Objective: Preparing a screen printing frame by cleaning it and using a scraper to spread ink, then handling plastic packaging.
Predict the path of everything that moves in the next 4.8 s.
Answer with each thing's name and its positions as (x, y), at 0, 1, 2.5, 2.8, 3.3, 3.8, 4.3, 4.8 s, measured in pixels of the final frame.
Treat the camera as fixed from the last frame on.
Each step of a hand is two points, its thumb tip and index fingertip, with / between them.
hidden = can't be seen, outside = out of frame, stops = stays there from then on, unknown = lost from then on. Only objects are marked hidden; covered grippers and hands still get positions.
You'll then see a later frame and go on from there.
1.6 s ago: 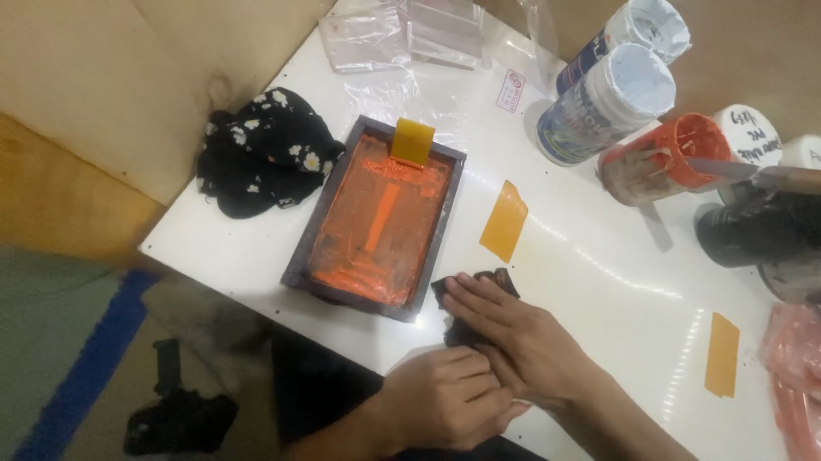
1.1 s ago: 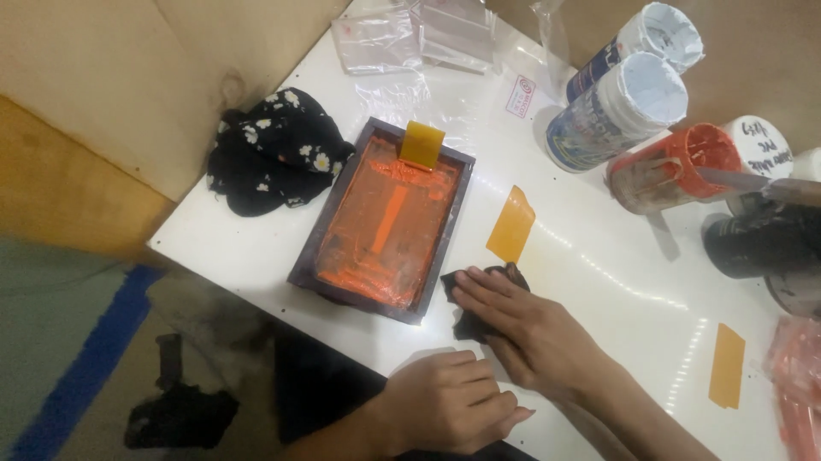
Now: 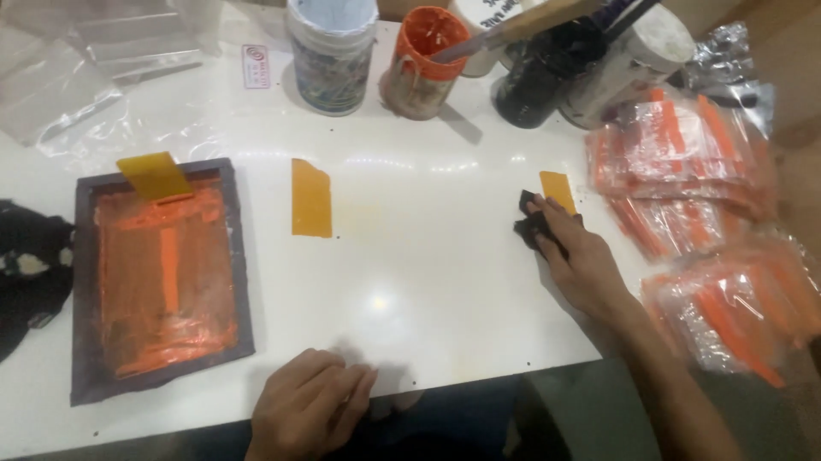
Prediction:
plain black rag: (541, 222) (466, 349) (396, 315) (422, 306) (375, 322) (383, 317) (419, 321) (400, 318)
left hand: (371, 372)/(360, 378) (380, 362)/(379, 343) (255, 340)/(305, 312) (222, 343)/(283, 280) (257, 423)/(295, 294) outside/(355, 358) (361, 457)/(333, 328) (398, 454)/(353, 330)
right hand: (542, 239)/(530, 203) (472, 392)/(440, 364) (477, 303)/(462, 296) (533, 307)/(512, 284) (389, 355)/(385, 350) (410, 332)/(403, 329) (472, 302)/(469, 297) (418, 331)/(427, 311)

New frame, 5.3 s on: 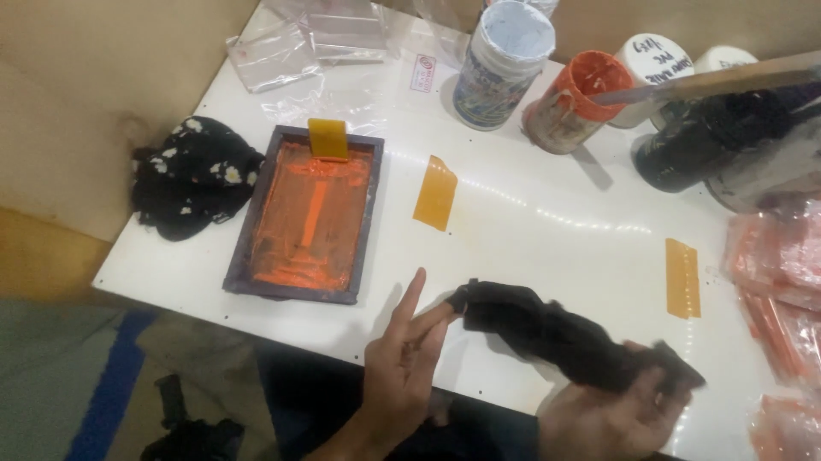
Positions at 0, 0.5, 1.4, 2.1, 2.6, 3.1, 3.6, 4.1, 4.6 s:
plain black rag: (564, 339) (588, 367) (519, 321) (528, 339) (494, 305) (533, 326) (541, 327) (545, 333) (541, 340)
left hand: (441, 329)/(421, 273) (424, 307)/(417, 263) (495, 380)/(485, 304) (529, 404)/(537, 354) (444, 294)/(451, 284) (542, 391)/(556, 358) (572, 376)/(577, 363) (550, 360)/(550, 345) (567, 387)/(580, 372)
right hand: (666, 368)/(661, 353) (595, 371)/(631, 345) (529, 347)/(526, 344) (576, 337)/(575, 366) (581, 337)/(550, 284) (669, 358)/(572, 268) (689, 368)/(586, 270) (692, 370)/(599, 267) (699, 369)/(606, 270)

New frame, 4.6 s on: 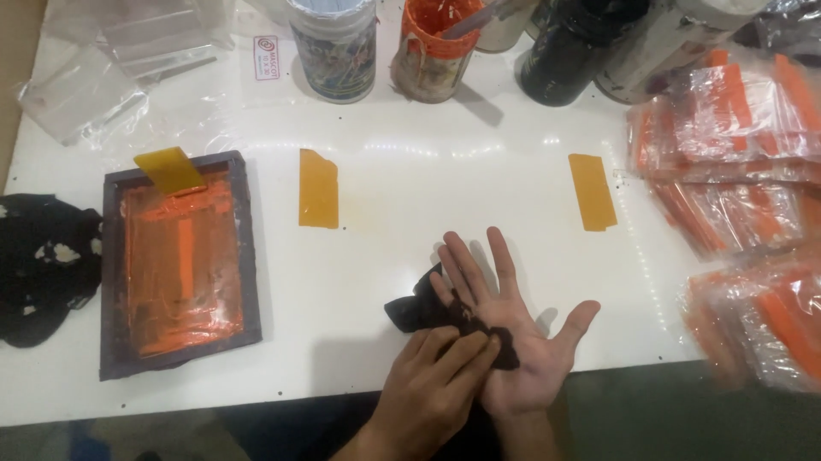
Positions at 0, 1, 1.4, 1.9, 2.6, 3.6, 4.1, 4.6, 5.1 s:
plain black rag: (452, 320) (469, 343) (443, 346) (341, 306) (391, 295) (359, 310) (362, 347) (399, 351) (452, 262)
left hand: (488, 360)/(495, 341) (511, 420)/(522, 397) (509, 396)/(532, 354) (296, 291)/(330, 248) (391, 289)/(382, 238) (330, 266)/(356, 228) (373, 306)/(383, 288) (395, 326)/(391, 300) (371, 399)/(339, 291)
right hand: (604, 301)/(491, 228) (611, 310)/(519, 228) (543, 415)/(469, 254) (355, 387)/(386, 260) (378, 390)/(414, 301) (490, 410)/(417, 371) (405, 349)/(431, 221) (430, 269)/(441, 306) (465, 219)/(460, 207)

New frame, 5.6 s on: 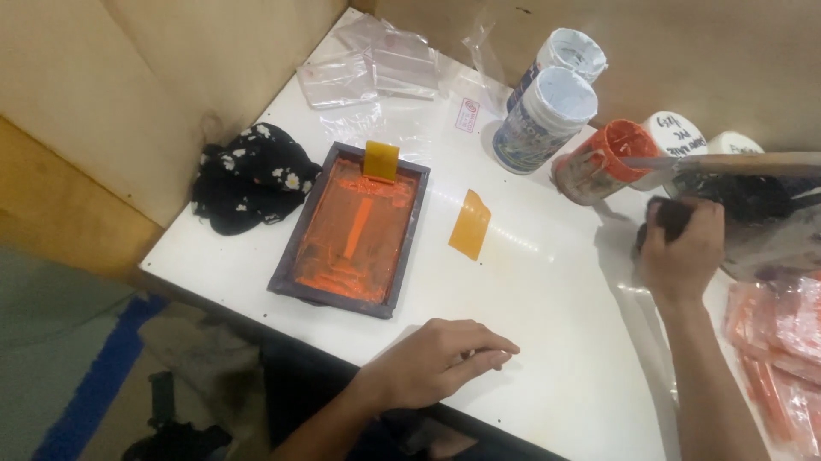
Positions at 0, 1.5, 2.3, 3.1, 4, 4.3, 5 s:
plain black rag: (665, 220) (654, 206) (647, 214) stops
long clear plastic sleeve: hidden hidden hidden hidden (370, 43) (346, 61) (571, 178)
pile of clear plastic packaging: (369, 74) (369, 74) (369, 74) (374, 69) (362, 81) (392, 78) (392, 78)
left hand: (499, 358)/(515, 354) (488, 335)/(500, 307) (315, 139)/(317, 128) (395, 86)/(410, 60) (369, 26)/(333, 20) outside (586, 176)/(619, 121)
right hand: (658, 207)/(680, 204) (643, 229)/(676, 197) (568, 287)/(557, 276) (554, 285)/(547, 276) (549, 282)/(546, 276) (547, 284)/(546, 276) (628, 264)/(608, 203)

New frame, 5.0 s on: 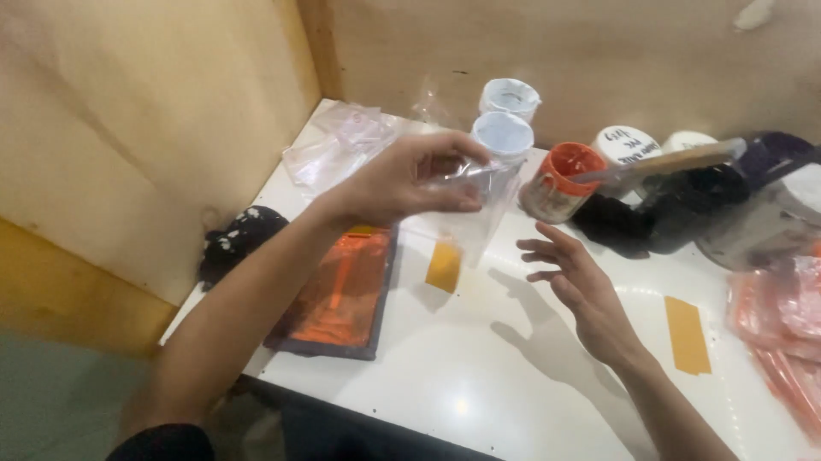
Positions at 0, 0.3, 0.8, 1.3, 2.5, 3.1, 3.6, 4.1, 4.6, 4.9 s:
screen printing frame with orange ink: (337, 289) (337, 289) (337, 289) (337, 289) (337, 289) (337, 289) (337, 289) (342, 300) (344, 311) (340, 308)
long clear plastic sleeve: (468, 211) (506, 277) (547, 256) (513, 224) (536, 278) stops
pile of clear plastic packaging: (343, 146) (343, 146) (343, 146) (343, 146) (339, 149) (361, 153) (349, 159) (349, 159) (351, 158) (347, 148)
left hand: (478, 208)/(495, 159) (513, 265)/(516, 235) (458, 214)/(465, 207) (389, 78)/(386, 77) (369, 183)/(412, 156) (334, 158)/(382, 129) (321, 212)/(309, 224) (326, 243)/(319, 235) (340, 210)/(355, 217) (344, 189)/(356, 188)
right hand: (552, 275)/(539, 223) (544, 279)/(547, 286) (621, 241)/(651, 235) (575, 269)/(592, 222) (626, 296)/(614, 291) (614, 299)/(603, 293) (615, 303)/(602, 293) stops

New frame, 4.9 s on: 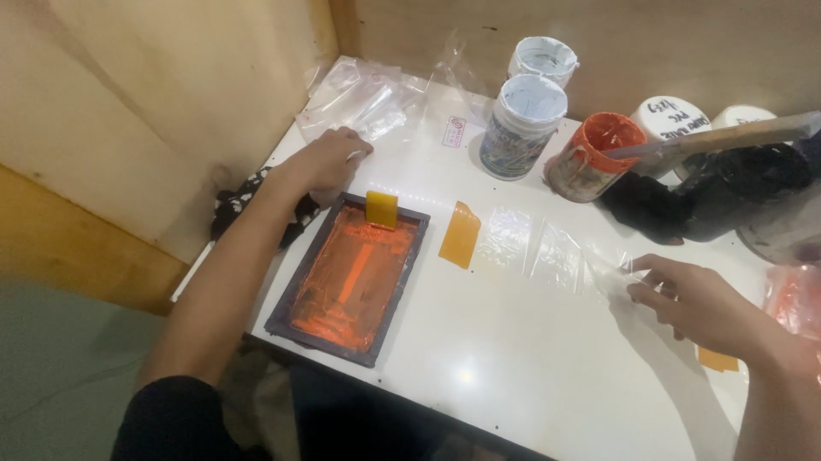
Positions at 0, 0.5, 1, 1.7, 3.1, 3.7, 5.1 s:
long clear plastic sleeve: (552, 255) (554, 256) (589, 327) (589, 334) (532, 316) (523, 337) (548, 339)
left hand: (357, 152)/(371, 152) (377, 155)/(388, 147) (517, 350)/(522, 298) (504, 346)/(508, 316) (482, 323)/(480, 297) (481, 321)/(468, 311) (482, 319)/(472, 296)
right hand: (635, 291)/(630, 278) (649, 270)/(646, 276) (689, 322)/(683, 299) (702, 335)/(703, 312) (577, 325)/(571, 308) (567, 332)/(561, 310) (632, 353)/(633, 340)

